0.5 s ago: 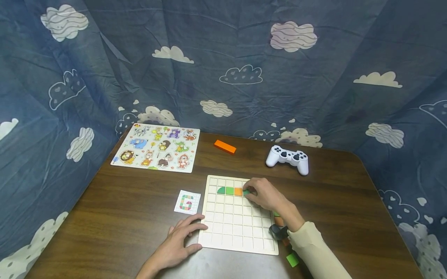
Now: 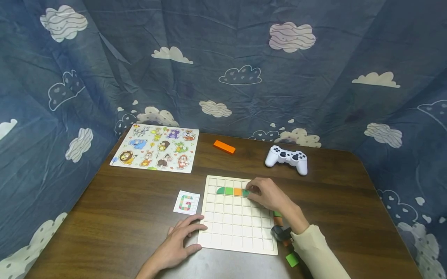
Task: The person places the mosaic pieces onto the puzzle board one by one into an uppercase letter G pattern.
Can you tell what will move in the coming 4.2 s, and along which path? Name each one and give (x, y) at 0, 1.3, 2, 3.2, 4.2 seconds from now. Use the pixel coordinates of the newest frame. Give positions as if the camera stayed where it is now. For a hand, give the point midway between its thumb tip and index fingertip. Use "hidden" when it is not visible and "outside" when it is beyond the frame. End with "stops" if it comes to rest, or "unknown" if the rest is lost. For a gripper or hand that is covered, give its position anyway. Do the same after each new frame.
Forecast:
light green square tile: (277, 214) (277, 214) (280, 211) (266, 204) (236, 202)
right hand: (253, 192) (285, 210) (286, 211) (272, 206) (243, 202)

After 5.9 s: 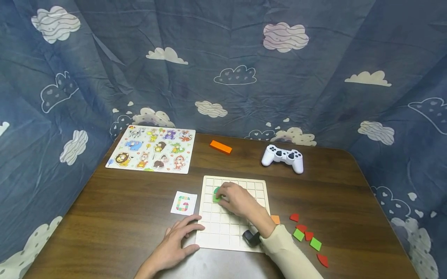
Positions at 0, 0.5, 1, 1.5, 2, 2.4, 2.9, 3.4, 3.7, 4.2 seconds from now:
orange square tile: (275, 219) (275, 219) (275, 219) (275, 219) (275, 219) (275, 218) (276, 218) (266, 212) (254, 211) (231, 209)
right hand: (224, 199) (228, 200) (253, 207) (274, 214) (279, 218) (280, 218) (280, 217) (270, 211) (259, 210) (236, 208)

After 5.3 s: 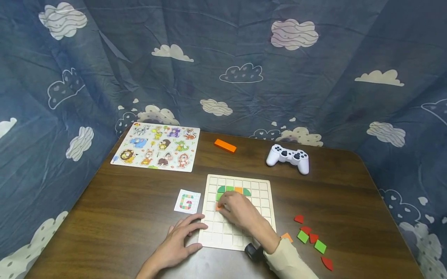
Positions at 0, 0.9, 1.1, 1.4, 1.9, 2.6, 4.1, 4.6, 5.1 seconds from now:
right hand: (225, 207) (233, 211) (243, 216) (258, 226) (289, 233) (301, 235) (304, 238) stops

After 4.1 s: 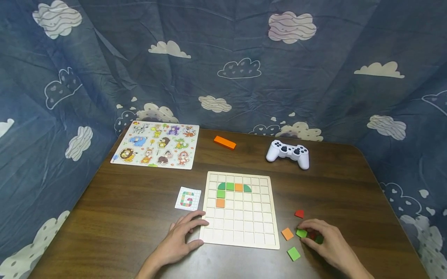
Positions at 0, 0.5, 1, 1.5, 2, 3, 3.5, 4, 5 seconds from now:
light green square tile: (302, 233) (299, 236) (300, 236) (290, 228) (265, 220) (224, 213) (219, 213) stops
right hand: (304, 233) (303, 236) (304, 234) (293, 227) (268, 220) (229, 212) (226, 212) (225, 213) (265, 215)

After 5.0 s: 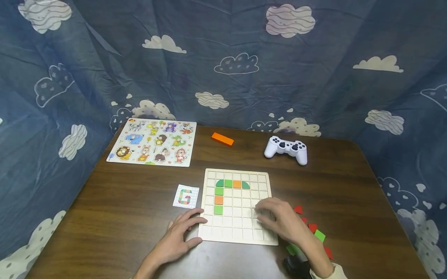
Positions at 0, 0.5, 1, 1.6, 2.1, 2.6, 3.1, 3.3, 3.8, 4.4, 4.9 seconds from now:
red quarter-circle tile: (298, 209) (298, 209) (298, 209) (297, 208) (297, 208) (294, 206) (273, 208) (263, 210) (235, 212) (222, 217) (220, 220)
right hand: (263, 212) (299, 218) (303, 211) (303, 208) (301, 209) (295, 206) (275, 210) (265, 211) (238, 214) (225, 215) (222, 221)

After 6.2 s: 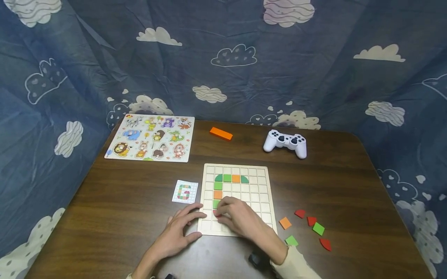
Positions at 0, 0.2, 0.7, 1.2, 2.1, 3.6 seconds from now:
light green square tile: (291, 241) (291, 241) hidden hidden (291, 242) (279, 230)
right hand: (223, 216) (225, 215) (245, 213) (270, 219) (295, 243) (284, 233)

